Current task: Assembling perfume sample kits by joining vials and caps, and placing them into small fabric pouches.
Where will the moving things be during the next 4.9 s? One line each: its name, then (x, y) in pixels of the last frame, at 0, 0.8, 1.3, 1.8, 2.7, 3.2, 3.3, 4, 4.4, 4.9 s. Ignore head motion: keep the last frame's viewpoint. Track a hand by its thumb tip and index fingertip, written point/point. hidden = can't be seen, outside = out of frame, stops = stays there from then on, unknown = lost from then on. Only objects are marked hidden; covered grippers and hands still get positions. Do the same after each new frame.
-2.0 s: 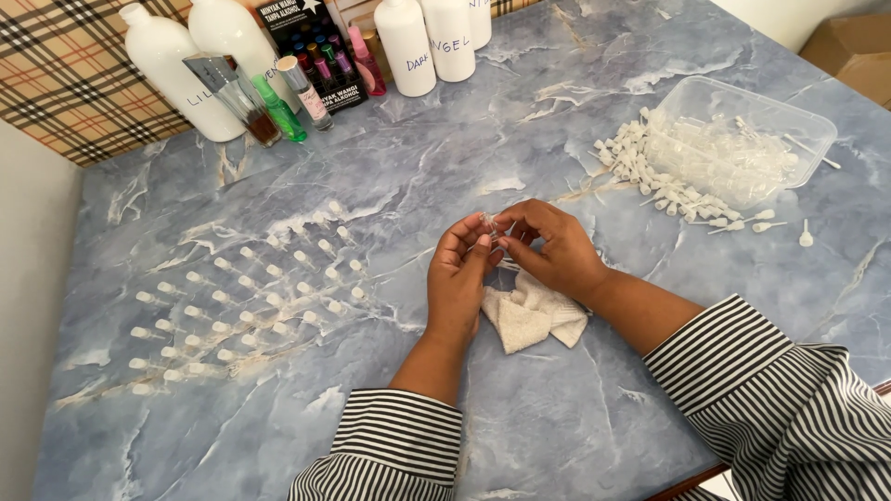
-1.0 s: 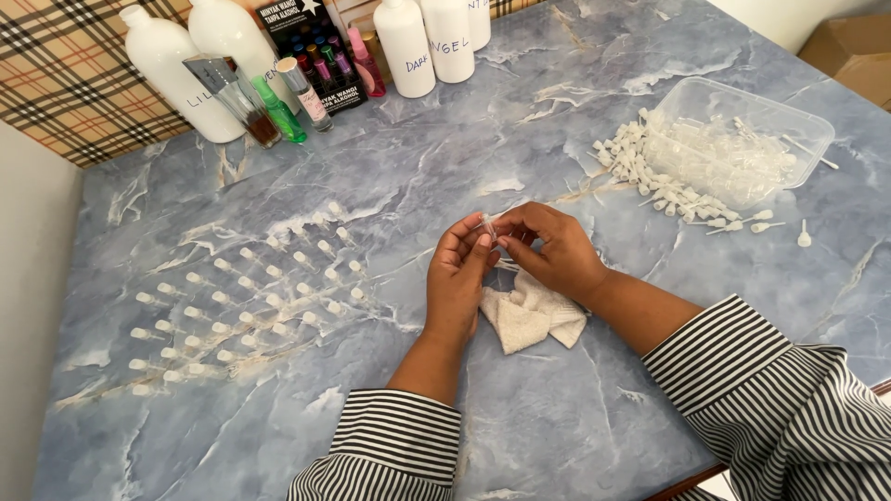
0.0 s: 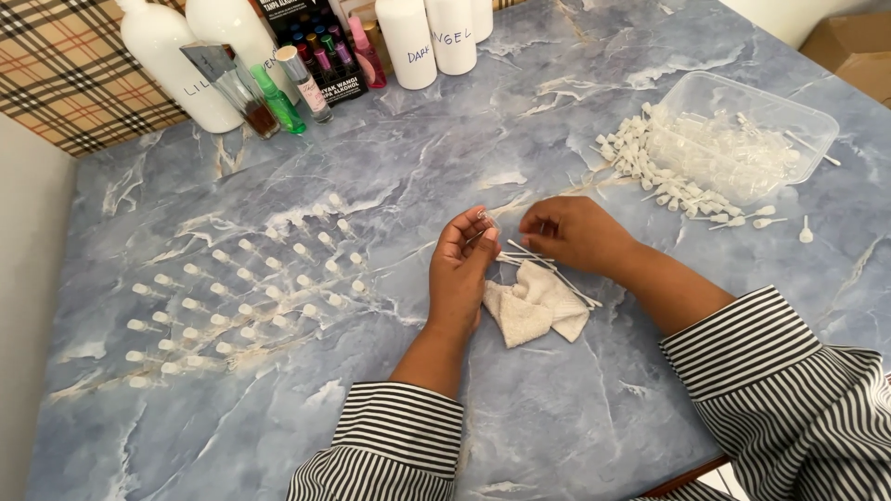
small clear vial: (484, 223) (481, 219) (469, 217) (441, 242) (461, 253) (463, 251) (458, 245) (464, 254) stops
cream fabric pouch: (536, 308) (533, 309) (525, 298) (522, 263) (490, 282) (493, 282) (490, 287) (488, 289) (495, 278) (497, 276)
left hand: (491, 230)/(480, 209) (485, 228)/(476, 209) (477, 227)/(463, 209) (451, 251)/(437, 235) (471, 266)/(458, 242) (471, 265)/(460, 241) (462, 263)/(450, 241) (470, 267)/(460, 243) (464, 263)/(462, 250) (461, 260)/(462, 245)
right hand: (529, 241)/(526, 233) (522, 309)/(512, 265) (520, 280)/(525, 272) (520, 220)/(524, 226) (473, 262)/(475, 246) (479, 259)/(480, 249) (477, 264)/(478, 255) (476, 262)/(478, 239) (475, 264)/(473, 244) (477, 265)/(473, 250)

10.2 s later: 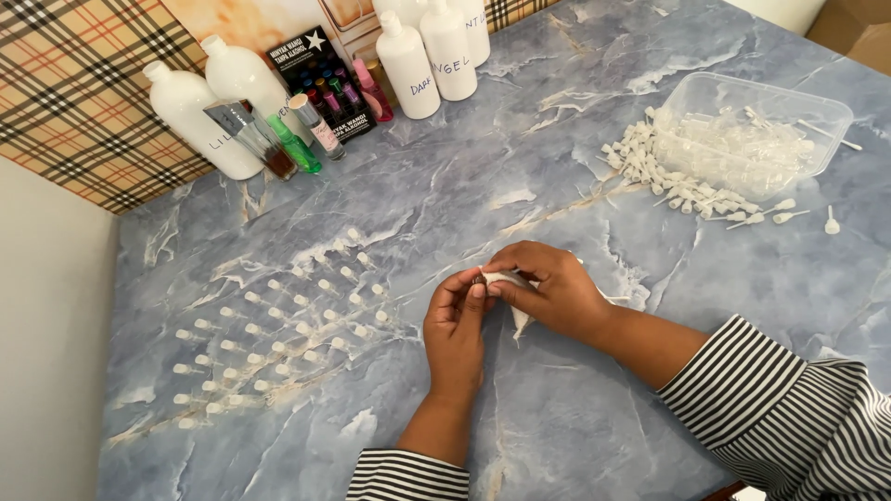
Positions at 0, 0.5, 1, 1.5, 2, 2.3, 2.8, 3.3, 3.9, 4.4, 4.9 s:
small clear vial: (479, 281) (480, 278) (452, 272) (454, 275) (473, 276) (479, 277) (470, 277) (484, 284) (490, 288) (480, 289) (481, 291)
cream fabric pouch: (515, 294) (516, 294) (537, 342) (550, 387) stops
white cotton swab: hidden hidden hidden hidden hidden hidden hidden (512, 258) (504, 278) (499, 280) (498, 282)
left hand: (476, 284)/(475, 270) (477, 286)/(471, 271) (441, 281)/(439, 272) (452, 279)/(451, 267) (472, 279)/(471, 266) (477, 280)/(476, 267) (471, 280)/(473, 267) (493, 290)/(489, 272) (505, 290)/(501, 271) (499, 288)/(488, 269) (501, 290)/(490, 272)
right hand: (488, 284)/(488, 268) (494, 276)/(494, 262) (499, 345)/(493, 334) (512, 318)/(506, 310) (570, 314)/(568, 312) (555, 294)/(556, 294) (539, 276)/(525, 271) (522, 254)/(516, 250) (524, 265)/(520, 269) (516, 278)/(507, 271) (521, 274)/(517, 276)

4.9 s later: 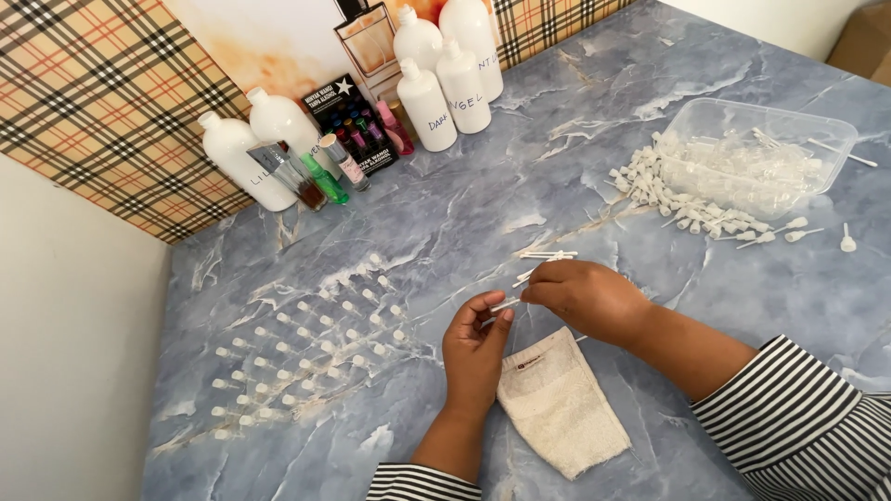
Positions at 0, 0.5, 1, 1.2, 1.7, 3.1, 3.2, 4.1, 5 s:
white cotton swab: (511, 303) (512, 305) (514, 305) (512, 301) (514, 302) (517, 303) (517, 304) (524, 282) hidden
left hand: (513, 311)/(502, 293) (512, 313)/(496, 293) (516, 314)/(500, 296) (516, 313)/(498, 295) (513, 312)/(499, 295) (515, 312)/(501, 295) (513, 312)/(501, 296) (495, 303)/(484, 290) (502, 306)/(494, 289)
right hand: (533, 295)/(530, 297) (530, 296)/(536, 295) (534, 291)/(540, 295) (532, 288)/(541, 293) (532, 292)/(539, 295) (534, 295)/(539, 294) (531, 299)/(536, 297) (541, 281)/(543, 280) (521, 307)/(515, 297)

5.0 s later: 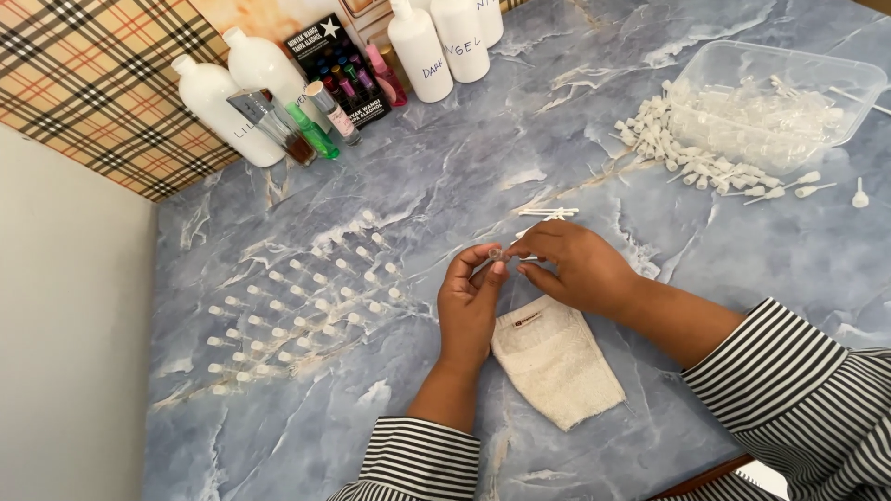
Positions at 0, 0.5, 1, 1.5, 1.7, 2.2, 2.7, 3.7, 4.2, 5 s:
small clear vial: (494, 259) (503, 261) (515, 259) (511, 258) (513, 260) (472, 241) (475, 249) (467, 250) hidden hidden
left hand: (500, 263)/(491, 245) (494, 261)/(487, 242) (505, 260)/(511, 256) (506, 265)/(495, 250) (509, 267)/(498, 253) (465, 259)/(464, 237) (467, 264)/(460, 236) (462, 267)/(450, 234) (554, 311)/(548, 290) (556, 305)/(556, 272)
right hand: (519, 264)/(513, 254) (509, 275)/(507, 256) (512, 258)/(509, 244) (517, 269)/(510, 249) (514, 271)/(509, 254) (479, 252)/(472, 233) (484, 259)/(477, 240) (482, 248)/(473, 224) (513, 306)/(512, 284) (507, 324)/(503, 299)

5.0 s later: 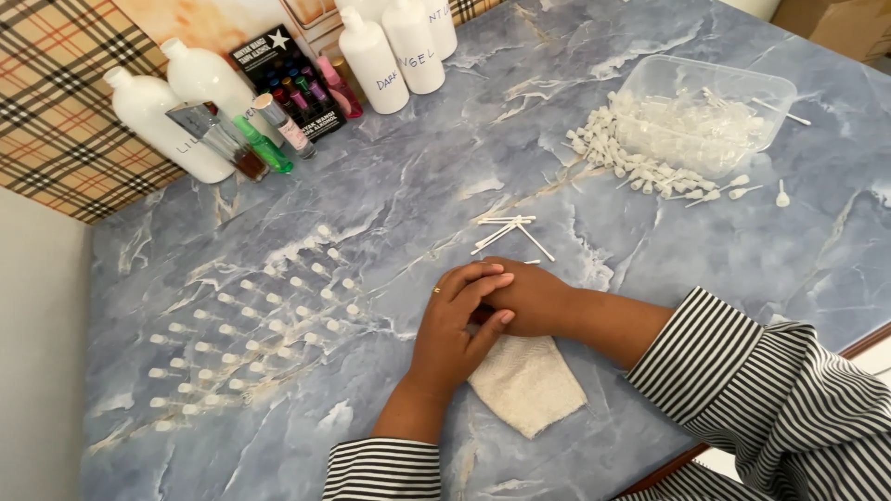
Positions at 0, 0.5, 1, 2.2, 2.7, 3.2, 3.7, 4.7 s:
white vial cap with stem: hidden hidden hidden (594, 159) (574, 164) (508, 225) (488, 269) (460, 271)
left hand: (511, 310)/(510, 277) (538, 226)/(539, 188) (589, 186)/(589, 156) (589, 160)/(590, 156) (571, 166)/(571, 157) (513, 229)/(506, 213) (481, 279)/(481, 267) (462, 278)/(460, 256)
right hand: (468, 331)/(463, 307) (575, 154)/(574, 148) (625, 162)/(625, 167) (604, 164)/(603, 157) (583, 164)/(580, 157) (520, 215)/(520, 213) (492, 264)/(486, 263) (483, 313)/(480, 302)

